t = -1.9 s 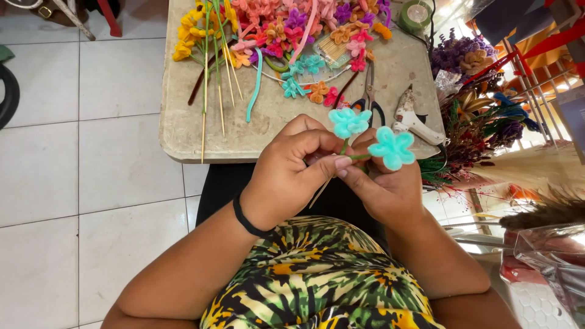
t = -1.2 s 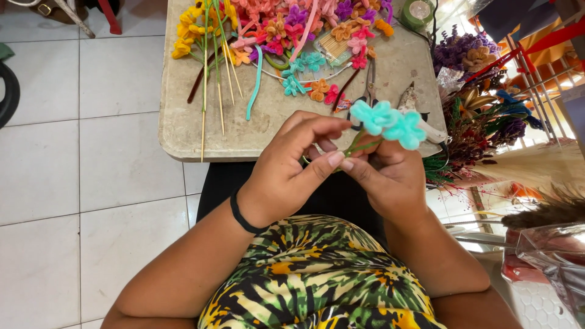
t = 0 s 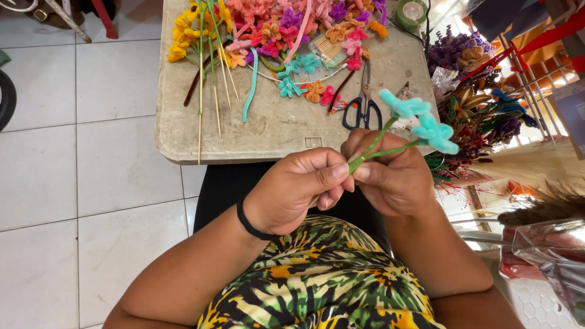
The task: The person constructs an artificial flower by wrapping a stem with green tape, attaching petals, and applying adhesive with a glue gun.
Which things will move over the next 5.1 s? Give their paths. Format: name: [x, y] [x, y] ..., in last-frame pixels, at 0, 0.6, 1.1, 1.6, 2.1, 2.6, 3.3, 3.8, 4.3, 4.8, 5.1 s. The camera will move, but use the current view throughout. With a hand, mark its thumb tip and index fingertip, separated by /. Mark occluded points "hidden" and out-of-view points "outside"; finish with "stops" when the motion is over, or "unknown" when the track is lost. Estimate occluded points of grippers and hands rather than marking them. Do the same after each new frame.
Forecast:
turquoise pipe-cleaner flowers on a green-taped skewer: [354, 165] [346, 156] [362, 179] [365, 157] [427, 141] [470, 153] [355, 143] [352, 134] [354, 151] [355, 140] [355, 154]
small roll of green floral tape: hidden hidden hidden hidden [339, 183] [325, 158] [302, 129] stops
left hand: [346, 163]/[348, 181] [345, 166]/[340, 162] [352, 177]/[352, 199] [346, 152]/[354, 170] [304, 167]/[313, 168] [317, 181]/[328, 182] [342, 153]/[350, 140] [340, 139]/[346, 151] [346, 153]/[346, 170] [341, 147]/[340, 166] [342, 154]/[345, 180]
right hand: [355, 171]/[355, 163] [350, 155]/[349, 148] [364, 183]/[361, 171] [367, 158]/[368, 149] [410, 151]/[414, 143] [450, 161]/[456, 151] [359, 143]/[363, 137] [354, 143]/[357, 140] [354, 157]/[350, 148] [349, 145]/[346, 138] [354, 161]/[351, 155]

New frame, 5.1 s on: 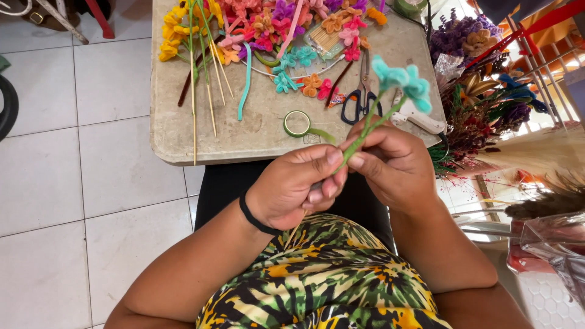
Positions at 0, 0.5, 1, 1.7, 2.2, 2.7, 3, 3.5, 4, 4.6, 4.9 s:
turquoise pipe-cleaner flowers on a green-taped skewer: [352, 149] [361, 139] [360, 151] [361, 140] [360, 156] [356, 133] [357, 136] [354, 134] [354, 135] [350, 129] [348, 128]
left hand: [339, 149]/[343, 176] [332, 146]/[344, 143] [346, 157]/[349, 181] [347, 155]/[350, 149] [345, 164]/[345, 184] [340, 151]/[344, 136] [315, 128]/[341, 122] [332, 142]/[344, 154] [333, 150]/[335, 150] [329, 137]/[322, 137] [331, 133]/[325, 132]
right hand: [351, 156]/[348, 150] [354, 147]/[357, 138] [355, 160]/[354, 147] [354, 144]/[355, 135] [354, 165]/[352, 148] [351, 136]/[347, 130] [350, 140]/[349, 133] [345, 141]/[349, 139] [341, 144]/[344, 138] [341, 134]/[347, 134] [342, 131]/[348, 131]

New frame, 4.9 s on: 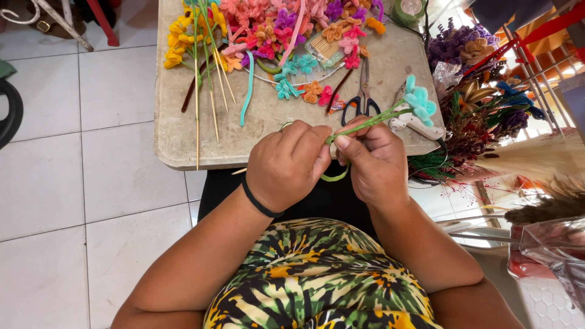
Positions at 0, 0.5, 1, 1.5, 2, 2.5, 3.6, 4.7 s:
turquoise pipe-cleaner flowers on a green-taped skewer: [346, 133] [345, 143] [346, 140] [355, 153] [354, 136] [356, 138] [359, 141] [353, 126]
left hand: [328, 138]/[323, 137] [330, 148]/[334, 161] [330, 152]/[331, 155] [339, 166]/[337, 178] [332, 159]/[337, 146] [332, 145]/[337, 162] [336, 155]/[338, 177] [331, 135]/[337, 157]
right hand: [340, 136]/[346, 136] [338, 146]/[345, 148] [340, 147]/[342, 144] [348, 162]/[340, 155] [351, 140]/[344, 139] [351, 146]/[346, 138] [344, 160]/[338, 142] [342, 141]/[341, 139]

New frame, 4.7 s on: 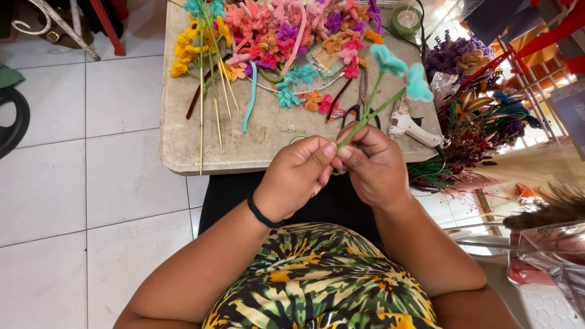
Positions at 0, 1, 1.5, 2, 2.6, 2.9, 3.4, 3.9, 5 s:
turquoise pipe-cleaner flowers on a green-taped skewer: [351, 134] [358, 133] [365, 135] [363, 126] [368, 118] [370, 120] [370, 125] [367, 118] [352, 112]
left hand: [330, 143]/[336, 165] [334, 157]/[324, 154] [335, 157]/[339, 169] [337, 159]/[329, 158] [342, 163]/[329, 148] [332, 153]/[334, 162] [336, 160]/[325, 155] [342, 162]/[334, 149] [325, 148]/[328, 159]
right hand: [341, 149]/[339, 147] [348, 142]/[347, 145] [351, 151]/[346, 147] [349, 142]/[351, 144] [354, 136]/[345, 136] [354, 143]/[346, 139] [351, 144]/[349, 145] [349, 141]/[348, 140] [338, 143]/[337, 141]

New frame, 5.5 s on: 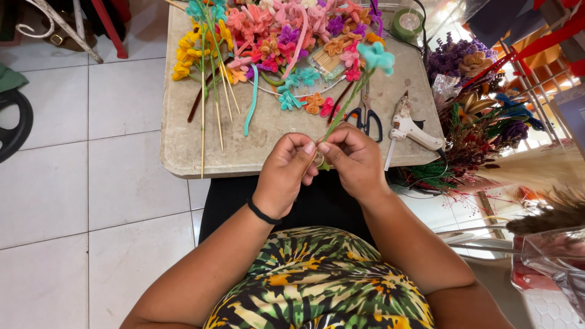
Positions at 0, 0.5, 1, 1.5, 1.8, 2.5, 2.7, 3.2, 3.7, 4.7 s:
turquoise pipe-cleaner flowers on a green-taped skewer: [335, 123] [325, 125] [333, 113] [339, 113] [332, 115] [346, 127] [326, 118] [283, 112] [299, 129] [329, 155]
small roll of green floral tape: [319, 160] hidden hidden hidden hidden [312, 197] [327, 197] [316, 155] [323, 141] [323, 141]
left hand: [310, 144]/[313, 147] [312, 145]/[311, 150] [313, 146]/[314, 152] [313, 144]/[318, 157] [314, 143]/[317, 160] [318, 148]/[314, 169] [306, 140]/[312, 160] [272, 136]/[280, 152] [285, 155]/[291, 176] [320, 184]/[319, 182]
right hand: [322, 143]/[325, 146] [320, 146]/[320, 146] [327, 143]/[326, 141] [325, 148]/[324, 148] [324, 150]/[320, 148] [324, 150]/[321, 150] [315, 145]/[313, 143] [335, 65]/[321, 52] [308, 65]/[306, 44] [319, 170]/[319, 171]

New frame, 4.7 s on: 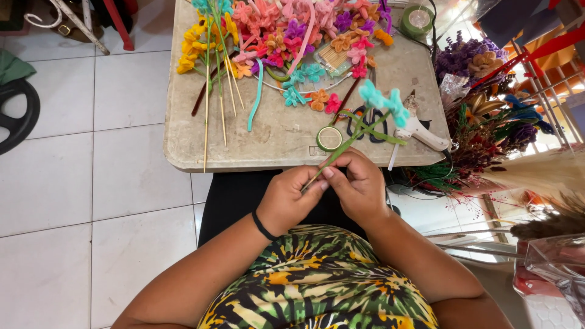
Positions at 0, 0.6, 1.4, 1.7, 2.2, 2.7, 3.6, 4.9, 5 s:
turquoise pipe-cleaner flowers on a green-taped skewer: [336, 154] [325, 170] [337, 195] [341, 196] [335, 184] [188, 179] [248, 134] [246, 140] [246, 140]
dark brown pipe cleaner: [346, 100] [346, 100] [346, 100] [346, 100] [346, 100] [346, 100] [346, 100] [371, 84] [371, 73]
left hand: [326, 182]/[325, 180] [321, 169]/[320, 165] [336, 188]/[334, 189] [335, 189]/[335, 190] [325, 183]/[321, 182] [187, 167]/[175, 155] [272, 130]/[275, 120] [337, 108]/[352, 97] [336, 104]/[354, 88]
right hand: [326, 168]/[325, 169] [320, 185]/[320, 180] [343, 194]/[351, 189] [345, 195]/[353, 192] [337, 195]/[343, 175] [333, 210]/[327, 197] [321, 214]/[318, 204] [317, 215]/[314, 206] [317, 215]/[312, 206]

